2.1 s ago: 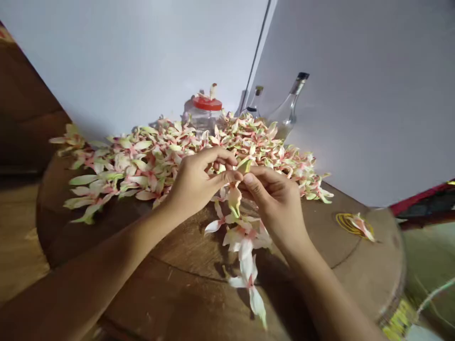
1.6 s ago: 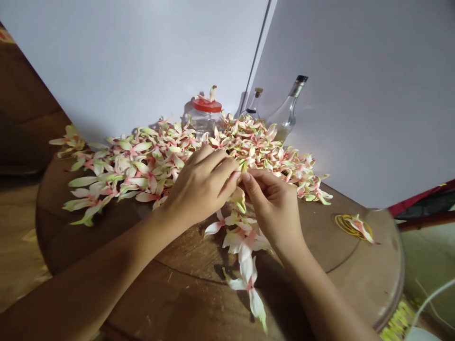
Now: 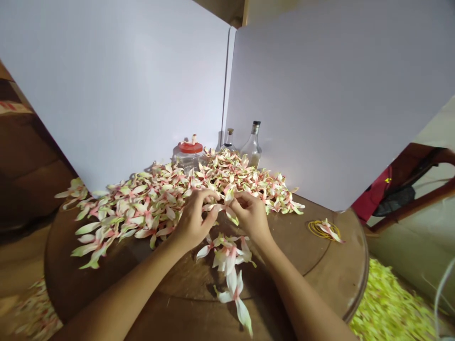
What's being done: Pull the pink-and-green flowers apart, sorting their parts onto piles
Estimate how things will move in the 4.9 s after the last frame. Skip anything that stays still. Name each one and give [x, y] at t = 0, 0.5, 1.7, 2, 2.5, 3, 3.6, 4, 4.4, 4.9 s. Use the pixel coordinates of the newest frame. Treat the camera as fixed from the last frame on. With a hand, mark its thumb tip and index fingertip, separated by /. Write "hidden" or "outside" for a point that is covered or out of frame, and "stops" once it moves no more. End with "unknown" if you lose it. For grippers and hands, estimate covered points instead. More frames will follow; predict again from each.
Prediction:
pink-and-green flower: [225, 204] [220, 206] [221, 208] [221, 210] [231, 207] [252, 192] [217, 206] stops
left hand: [217, 207]/[219, 197] [217, 205]/[217, 191] [220, 213]/[221, 210] [222, 212]/[219, 211] [224, 212]/[220, 213] [227, 218]/[227, 217] [216, 206]/[217, 197] [217, 206]/[218, 206] [221, 211]/[223, 207] [218, 206]/[218, 207]
right hand: [231, 201]/[229, 205] [224, 205]/[220, 208] [229, 205]/[226, 211] [224, 205]/[226, 215] [233, 196]/[242, 206] [248, 188]/[251, 199] [220, 206]/[217, 212] [221, 203]/[220, 207] [220, 207]/[216, 207] [222, 204]/[220, 204]

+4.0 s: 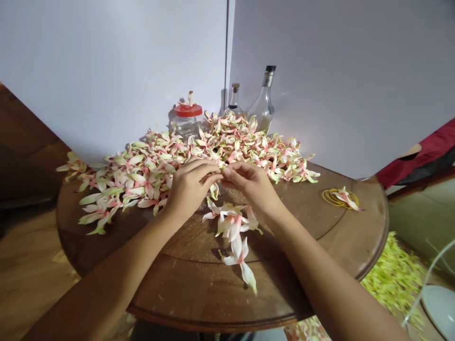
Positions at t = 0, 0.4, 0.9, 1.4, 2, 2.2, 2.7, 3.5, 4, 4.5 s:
pink-and-green flower: [220, 173] [221, 174] [221, 176] [224, 178] [224, 172] [233, 171] [227, 174] [232, 177] [260, 162] [223, 171]
white two-petal flower piece: hidden hidden hidden hidden hidden hidden hidden hidden [235, 207] [204, 246]
left hand: [219, 173]/[221, 174] [224, 180]/[227, 175] [220, 174]/[221, 175] [215, 178]/[218, 178] [208, 168]/[210, 167] [219, 175]/[222, 172] [220, 175]/[222, 174] [221, 183]/[233, 186] [230, 198]/[239, 203] [223, 176]/[224, 174]
right hand: [223, 170]/[223, 174] [223, 174]/[218, 174] [225, 170]/[223, 171] [221, 177]/[225, 169] [231, 172]/[234, 171] [237, 169]/[237, 162] [227, 176]/[229, 168] [237, 170]/[240, 166] [268, 156]/[274, 158] [223, 174]/[225, 168]

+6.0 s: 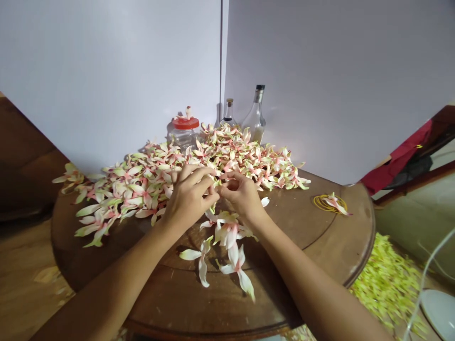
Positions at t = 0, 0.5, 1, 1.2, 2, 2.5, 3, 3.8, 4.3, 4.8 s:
pink-and-green flower: [217, 185] [225, 183] [224, 183] [226, 183] [221, 185] [225, 189] [227, 183] [220, 182] [216, 184] [216, 185]
left hand: [208, 186]/[209, 194] [217, 185]/[220, 185] [218, 186]/[219, 186] [220, 189]/[221, 187] [217, 182]/[219, 183] [217, 186]/[224, 190] [219, 190]/[222, 197] [222, 190]/[223, 185] [217, 188]/[215, 186] [214, 186]/[215, 185]
right hand: [217, 190]/[220, 181] [228, 181]/[230, 170] [226, 185]/[226, 170] [227, 183]/[230, 170] [221, 188]/[223, 174] [230, 181]/[234, 170] [234, 178]/[236, 169] [220, 188]/[222, 177] stops

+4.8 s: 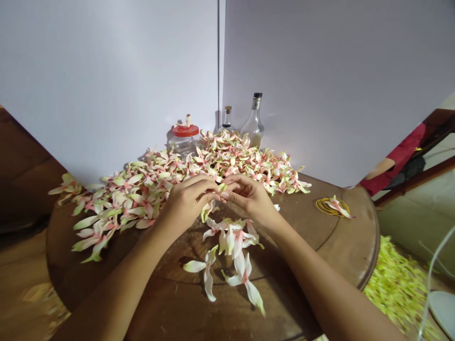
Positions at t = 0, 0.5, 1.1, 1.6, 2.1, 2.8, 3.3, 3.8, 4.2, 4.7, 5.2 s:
pink-and-green flower: [220, 192] [221, 190] [222, 191] [223, 191] [223, 190] [222, 189] [222, 189] [222, 188] [225, 189] [229, 190] [230, 187]
left hand: [217, 193]/[218, 193] [214, 192]/[217, 196] [220, 194]/[219, 196] [218, 193]/[219, 197] [220, 193]/[218, 196] [220, 193]/[217, 196] [220, 193]/[217, 196] [220, 191]/[220, 192] [215, 194]/[219, 194] [216, 197]/[220, 203] [226, 198]/[225, 194]
right hand: [222, 195]/[223, 184] [222, 195]/[223, 182] [224, 195]/[225, 182] [224, 195]/[225, 181] [224, 195]/[225, 180] [224, 196]/[226, 180] [224, 196]/[226, 180] [225, 195]/[227, 179] [223, 196]/[225, 180] [234, 186]/[237, 175] [231, 188]/[236, 176]

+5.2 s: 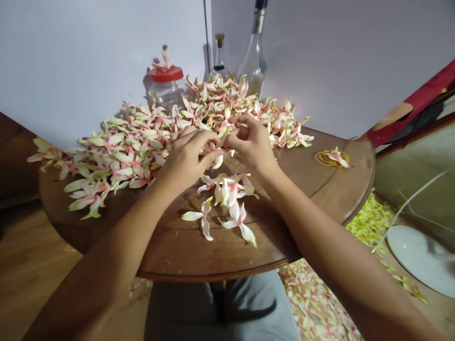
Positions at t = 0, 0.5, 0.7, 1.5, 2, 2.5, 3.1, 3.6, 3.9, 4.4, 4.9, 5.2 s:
pink-and-green flower: [223, 138] [237, 131] [241, 130] [213, 138] [213, 140] [229, 131] [208, 135] stops
white petal piece with green tips: hidden [213, 151] [224, 161] hidden hidden hidden hidden hidden hidden hidden hidden hidden
white petal piece with green tips: hidden hidden hidden hidden hidden [194, 152] [220, 208] stops
left hand: [219, 151]/[218, 146] [220, 149]/[220, 153] [228, 154]/[226, 146] [208, 145]/[209, 149] [194, 137]/[196, 147] [179, 123]/[189, 139] [209, 140]/[209, 136] [204, 140]/[208, 140] [206, 139]/[207, 138] [211, 142]/[209, 139] [212, 142]/[209, 139] [209, 141]/[209, 139]
right hand: [225, 140]/[230, 126] [249, 124]/[255, 119] [255, 121]/[257, 116] [213, 145]/[216, 125] [227, 138]/[234, 124] [241, 130]/[249, 119] [211, 139]/[215, 128] [210, 139]/[214, 127] [214, 138]/[218, 126] stops

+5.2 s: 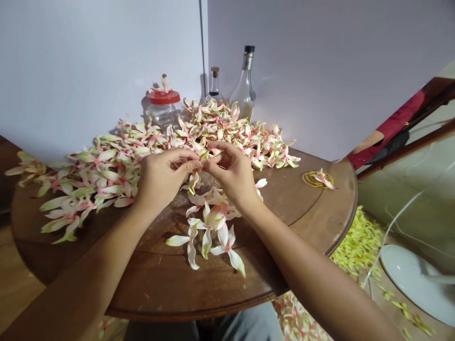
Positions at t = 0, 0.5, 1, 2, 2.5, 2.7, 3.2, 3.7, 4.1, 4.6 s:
pink-and-green flower: [201, 159] [200, 159] [199, 156] [201, 154] [202, 152] [205, 152] [226, 150] [203, 157] [210, 161] [223, 153]
curled white petal piece: hidden hidden hidden hidden hidden hidden hidden hidden [200, 169] [190, 172]
left hand: [199, 162]/[199, 160] [196, 160]/[198, 160] [201, 160]/[195, 159] [199, 159]/[198, 156] [197, 159]/[198, 161] [194, 156]/[195, 158] [139, 127]/[148, 134] [199, 162]/[200, 162] [184, 166]/[183, 175] [198, 159]/[200, 159]
right hand: [204, 161]/[207, 148] [203, 163]/[206, 147] [202, 161]/[206, 145] [204, 160]/[210, 139] [203, 158]/[209, 138] [210, 159]/[214, 139] [237, 146]/[244, 138] [205, 160]/[211, 143] [214, 160]/[217, 144] [235, 146]/[239, 138]

